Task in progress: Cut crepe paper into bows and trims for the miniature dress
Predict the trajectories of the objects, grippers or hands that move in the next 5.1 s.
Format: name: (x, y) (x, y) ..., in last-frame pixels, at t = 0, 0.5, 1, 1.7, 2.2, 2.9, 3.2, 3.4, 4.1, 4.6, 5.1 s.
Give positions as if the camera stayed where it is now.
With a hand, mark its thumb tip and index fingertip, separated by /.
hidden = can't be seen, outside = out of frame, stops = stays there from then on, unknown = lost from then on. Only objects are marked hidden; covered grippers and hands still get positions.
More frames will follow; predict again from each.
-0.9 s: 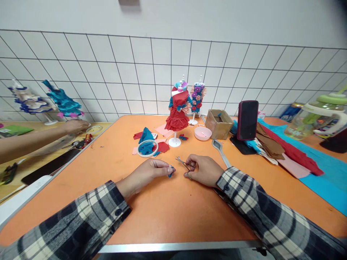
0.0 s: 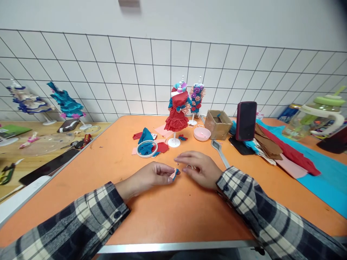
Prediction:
small metal scissors: (189, 167) (189, 167) (189, 167) (189, 167) (190, 162) (188, 159) (185, 160) (178, 171) (177, 178) stops
blue and pink crepe paper bow: (176, 173) (177, 168) (174, 163) (176, 172) (171, 166) (169, 164) (167, 163) (168, 164) (170, 168) stops
left hand: (175, 180)/(179, 177) (175, 173)/(177, 161) (174, 164)/(174, 162) (177, 175)/(179, 174) (171, 169)/(171, 171) (170, 166)/(167, 166) (169, 164)/(167, 164) (168, 165)/(167, 165) (171, 170)/(168, 171) (170, 172)/(167, 175) (170, 172)/(167, 174)
right hand: (184, 168)/(175, 161) (184, 167)/(183, 166) (174, 164)/(176, 164) (176, 172)/(176, 172) (193, 163)/(196, 165) (197, 162)/(193, 162) (186, 169)/(184, 167) (177, 186)/(179, 179) (173, 193)/(178, 186) (176, 190)/(178, 187) (177, 189)/(176, 186)

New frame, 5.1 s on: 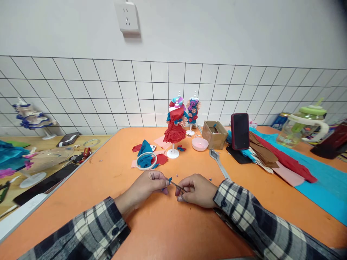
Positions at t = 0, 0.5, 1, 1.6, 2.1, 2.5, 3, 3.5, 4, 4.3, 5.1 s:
small metal scissors: (178, 188) (178, 190) (177, 189) (185, 173) (186, 174) (174, 169) stops
blue and pink crepe paper bow: (169, 181) (169, 182) (168, 181) (168, 174) (169, 176) (170, 182) (174, 182) (175, 175) (176, 186) (176, 186) (176, 183)
left hand: (171, 184)/(167, 187) (170, 185)/(166, 188) (169, 184)/(167, 188) (168, 174)/(171, 174) (169, 175)/(170, 172) (173, 180)/(174, 183) (176, 180)/(176, 183) (171, 178)/(173, 177) (177, 184)/(175, 188) (177, 185)/(175, 188) (178, 188)/(174, 190)
right hand: (177, 202)/(177, 199) (176, 204)/(176, 200) (177, 200)/(176, 201) (184, 183)/(182, 180) (189, 184)/(185, 172) (183, 176)/(180, 172) (177, 182)/(180, 184) (178, 176)/(179, 178) (178, 182)/(177, 184) (179, 185)/(179, 186) (179, 179)/(175, 176)

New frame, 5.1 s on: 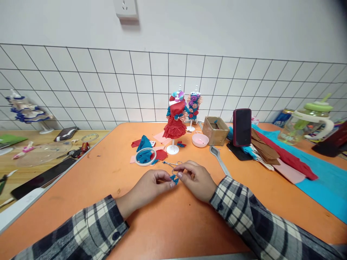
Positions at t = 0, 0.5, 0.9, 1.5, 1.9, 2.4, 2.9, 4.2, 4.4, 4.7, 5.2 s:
blue and pink crepe paper bow: (175, 179) (174, 175) (175, 179) (175, 178) (176, 176) (175, 175) (172, 178) (174, 176) (174, 175) (173, 178) (167, 172)
left hand: (177, 184)/(173, 186) (173, 178)/(173, 178) (176, 180)/(176, 181) (174, 177)/(175, 181) (175, 179)/(176, 176) (173, 174)/(174, 167) (171, 174)/(171, 174) (174, 179)/(173, 167) (173, 177)/(172, 165) (172, 177)/(173, 168) (167, 169)/(165, 162)
right hand: (178, 175)/(174, 172) (178, 177)/(178, 178) (178, 178)/(178, 178) (178, 176)/(179, 177) (179, 177)/(179, 176) (178, 176)/(178, 177) (174, 180)/(176, 182) (178, 173)/(177, 172) (175, 180)/(176, 178) (173, 182)/(176, 184) (178, 168)/(175, 164)

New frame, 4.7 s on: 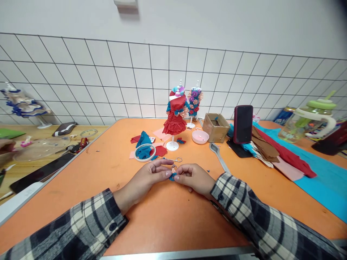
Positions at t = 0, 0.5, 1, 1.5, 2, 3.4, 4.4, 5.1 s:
small metal scissors: (175, 161) (173, 163) (181, 162) (182, 179) (182, 185) stops
blue and pink crepe paper bow: (172, 174) (167, 167) (163, 164) (162, 164) (168, 173) (169, 174) stops
left hand: (171, 173)/(172, 164) (166, 164)/(165, 158) (164, 162)/(162, 156) (162, 161)/(161, 156) (169, 170)/(167, 163) (169, 171)/(169, 165) stops
right hand: (172, 178)/(175, 180) (177, 164)/(174, 160) (188, 166)/(187, 166) (185, 193)/(181, 189) (183, 204)/(182, 198) (184, 199)/(184, 197) stops

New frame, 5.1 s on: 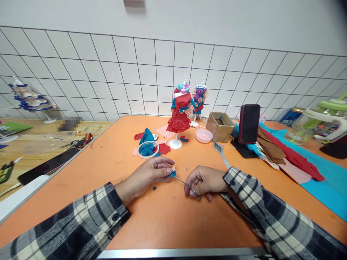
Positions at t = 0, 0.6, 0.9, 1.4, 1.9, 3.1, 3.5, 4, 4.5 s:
right hand: (190, 199)/(186, 198) (189, 199)/(185, 198) (189, 197)/(183, 197) (190, 199)/(186, 197) (189, 199)/(185, 198) (188, 197)/(183, 197) (191, 204)/(181, 197) (190, 195)/(184, 198) (191, 191)/(185, 196)

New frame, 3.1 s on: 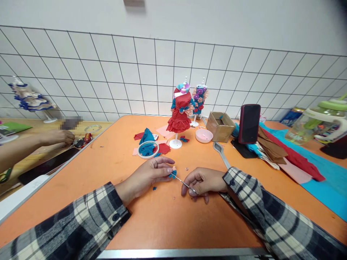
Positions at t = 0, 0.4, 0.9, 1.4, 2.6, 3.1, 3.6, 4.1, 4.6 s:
right hand: (188, 197)/(183, 198) (191, 205)/(181, 197) (190, 195)/(184, 198) (191, 192)/(185, 196) (190, 196)/(183, 195) (191, 198)/(183, 197) (191, 201)/(183, 199) stops

